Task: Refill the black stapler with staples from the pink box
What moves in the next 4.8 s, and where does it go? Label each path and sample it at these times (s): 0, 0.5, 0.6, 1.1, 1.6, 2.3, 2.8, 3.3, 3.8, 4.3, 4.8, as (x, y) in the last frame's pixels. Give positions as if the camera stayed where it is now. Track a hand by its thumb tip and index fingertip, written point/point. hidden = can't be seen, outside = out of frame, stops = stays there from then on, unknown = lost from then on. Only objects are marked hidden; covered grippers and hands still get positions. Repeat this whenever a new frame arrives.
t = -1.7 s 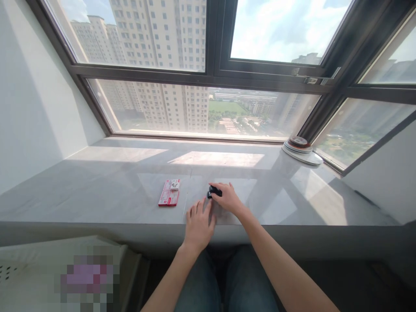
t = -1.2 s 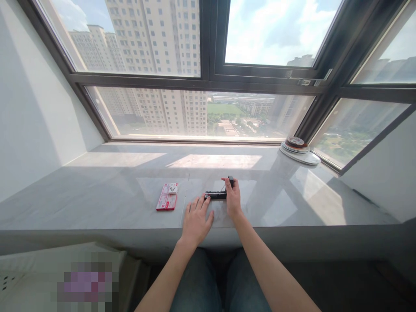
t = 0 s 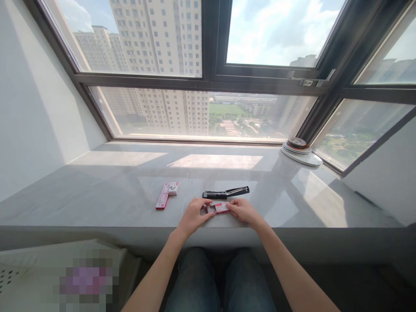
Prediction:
silver staple strip: hidden hidden hidden hidden (218, 206) (212, 199) (210, 200) (213, 199) hidden hidden hidden
left hand: (215, 213)/(215, 202) (213, 213)/(213, 200) (213, 213)/(213, 201) (212, 213)/(212, 200) (213, 206)/(213, 204) (213, 204)/(210, 199) (213, 204)/(211, 199) (212, 205)/(209, 200) (209, 200)/(209, 199) stops
right hand: (226, 203)/(229, 210) (220, 206)/(219, 207) (219, 206)/(217, 207) (221, 204)/(221, 206) (224, 212)/(224, 205) (219, 202)/(218, 201) (215, 198)/(215, 198) (219, 194)/(223, 200) (216, 194)/(221, 200) (220, 209)/(223, 210) (217, 194)/(218, 200)

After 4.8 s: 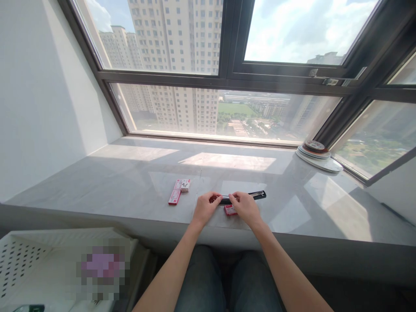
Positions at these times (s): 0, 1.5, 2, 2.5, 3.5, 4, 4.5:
black stapler: (238, 198) (237, 198) (239, 197) (239, 198) (233, 198) (245, 200) (246, 205)
left hand: (222, 197)/(222, 198) (224, 201)/(225, 199) (224, 201)/(224, 199) (224, 204)/(223, 200) (225, 206)/(225, 201) (229, 210)/(243, 208) (232, 219)/(229, 198)
right hand: (231, 195)/(232, 201) (229, 197)/(230, 198) (230, 200)/(228, 199) (234, 201)/(231, 198) (232, 199)/(239, 198) (244, 197)/(246, 195) (247, 201)/(244, 199)

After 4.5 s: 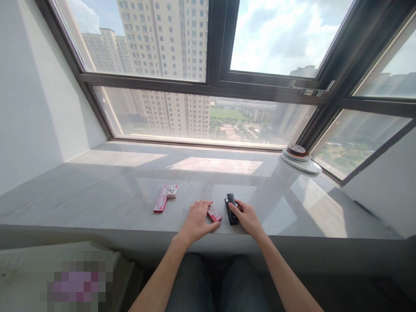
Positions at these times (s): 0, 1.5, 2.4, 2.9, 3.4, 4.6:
pink staple box: (214, 214) (218, 222) stops
pink staple box: (160, 205) (219, 212) (218, 217) stops
pink staple box: (164, 192) (164, 192) (203, 210) (218, 210) stops
left hand: (218, 224)/(215, 203) (227, 229)/(226, 203) (206, 221)/(202, 204) (223, 230)/(221, 200) (205, 201)/(198, 210) (197, 205)/(198, 207)
right hand: (232, 205)/(230, 203) (230, 203)/(228, 202) (229, 205)/(227, 203) (230, 203)/(227, 204) (237, 202)/(232, 203) (233, 192)/(230, 199)

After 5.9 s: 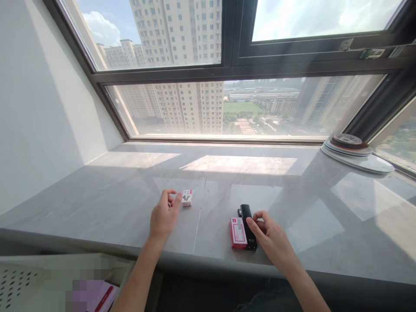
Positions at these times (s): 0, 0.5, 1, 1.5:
black stapler: (248, 227) (238, 224) stops
pink staple box: (238, 243) (227, 241) stops
pink staple box: (238, 238) (227, 238) stops
pink staple box: (239, 231) (227, 227) stops
small white box: (187, 198) (227, 209) stops
left hand: (183, 196)/(180, 193) (224, 201)/(225, 207) (218, 208)/(222, 208) (216, 206)/(217, 212)
right hand: (250, 221)/(253, 225) (231, 243)/(230, 216) (231, 247)/(237, 213) (230, 245)/(234, 221)

